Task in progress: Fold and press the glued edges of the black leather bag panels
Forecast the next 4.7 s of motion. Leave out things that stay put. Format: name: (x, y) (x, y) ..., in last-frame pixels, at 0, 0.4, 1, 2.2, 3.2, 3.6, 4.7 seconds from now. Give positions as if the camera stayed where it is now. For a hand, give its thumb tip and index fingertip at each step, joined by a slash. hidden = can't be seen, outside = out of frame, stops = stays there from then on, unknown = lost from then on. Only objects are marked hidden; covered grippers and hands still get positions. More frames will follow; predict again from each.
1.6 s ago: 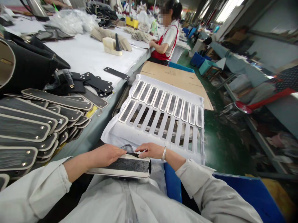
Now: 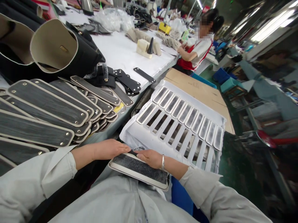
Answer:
black leather bag body: (139, 170) (138, 170) (141, 173) stops
left hand: (120, 153)/(130, 153) (122, 152)/(130, 151) (115, 155)/(125, 153) (154, 186)/(155, 187) (154, 184)/(155, 184) (139, 180)/(135, 179) (120, 170)/(118, 173)
right hand: (138, 156)/(132, 153) (127, 152)/(125, 154) (125, 156)/(120, 155) (169, 193)/(165, 194) (166, 193)/(165, 183) (156, 201)/(155, 186) (134, 191)/(133, 176)

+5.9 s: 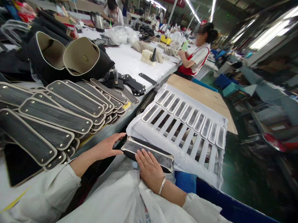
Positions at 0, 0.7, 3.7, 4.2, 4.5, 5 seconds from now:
black leather bag body: (147, 155) (145, 154) (164, 160) (160, 155) (162, 154) (161, 157)
yellow plastic scraper tool: hidden hidden (149, 163) (178, 165) stops
left hand: (122, 150)/(125, 134) (134, 155)/(141, 142) (149, 179)/(148, 180) (171, 154)/(173, 156) (172, 155)/(176, 160) (176, 150)/(175, 164)
right hand: (138, 169)/(135, 156) (138, 161)/(142, 144) (166, 165)/(156, 160) (183, 158)/(181, 166) (181, 154)/(180, 161) (179, 155)/(178, 160)

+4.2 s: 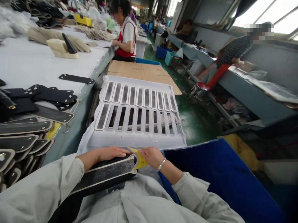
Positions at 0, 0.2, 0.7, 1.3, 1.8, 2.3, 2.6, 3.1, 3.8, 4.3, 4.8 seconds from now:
black leather bag body: (103, 175) (104, 173) (104, 178) (105, 182) (110, 181) (107, 178) (106, 176) (103, 182) (102, 185) (97, 184) (95, 182)
yellow plastic scraper tool: (139, 159) (139, 158) (138, 160) (139, 169) (146, 171) (142, 145) (145, 144) (159, 185) (147, 178) (144, 179) (142, 178)
left hand: (125, 156)/(131, 155) (126, 157)/(134, 157) (129, 148)/(135, 162) (132, 160)/(135, 163) (132, 160)/(136, 163) unknown
right hand: (140, 150)/(143, 157) (137, 148)/(140, 153) (134, 151)/(138, 154) (134, 158)/(139, 162) (137, 159)/(145, 166) (137, 135)/(134, 145) (144, 133)/(138, 142) (154, 181)/(152, 178) (142, 178)/(142, 177) (139, 178)/(140, 179) (137, 177)/(138, 179)

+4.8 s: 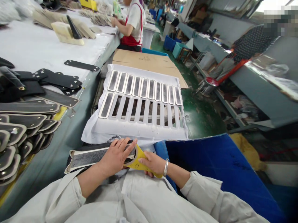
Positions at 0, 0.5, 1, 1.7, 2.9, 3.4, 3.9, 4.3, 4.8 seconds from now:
yellow plastic scraper tool: (143, 162) (140, 158) (162, 144) (149, 140) (157, 135) (136, 140) (115, 145) (94, 146) (79, 146)
left hand: (127, 161)/(136, 141) (131, 165)/(134, 141) (130, 161)/(130, 141) (120, 159)/(128, 142) (130, 160)/(128, 142) (132, 163)/(129, 144) unknown
right hand: (139, 160)/(140, 162) (135, 156)/(136, 160) (154, 142)/(152, 142) (144, 134)/(140, 137) (152, 131)/(149, 133) unknown

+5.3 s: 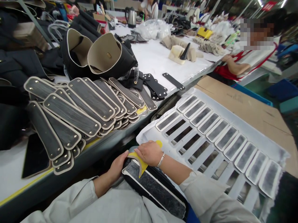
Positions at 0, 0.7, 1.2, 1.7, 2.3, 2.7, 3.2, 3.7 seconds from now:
black leather bag body: (154, 191) (154, 184) (145, 177) (152, 179) (154, 174) (152, 176) (153, 178) (155, 177)
yellow plastic scraper tool: (143, 158) (154, 168) outside (133, 206) (119, 184) (120, 182) (119, 177) (120, 176)
left hand: (128, 151)/(133, 154) (136, 151)/(142, 152) (122, 180)/(138, 155) (131, 163)/(137, 156) (131, 155)/(137, 148) (127, 164)/(140, 148) (120, 146)/(137, 148) (125, 149)/(137, 148)
right hand: (134, 150)/(140, 153) (145, 155)/(151, 161) (167, 218)/(163, 202) (127, 190)/(129, 193) (123, 165)/(111, 178) (125, 166)/(112, 177) (123, 165)/(111, 174) (126, 162)/(113, 171)

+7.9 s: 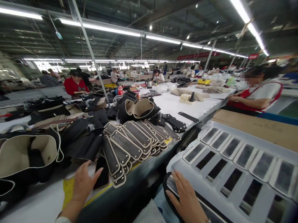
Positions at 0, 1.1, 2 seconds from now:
black leather bag body: (191, 201) (200, 197) (197, 207)
black studded base panel: (110, 155) (157, 182) (197, 195)
left hand: (97, 169)/(88, 162) (156, 187)/(159, 184) (170, 175)/(164, 179)
right hand: (168, 190)/(170, 174) (198, 210)/(208, 185) (221, 214)/outside

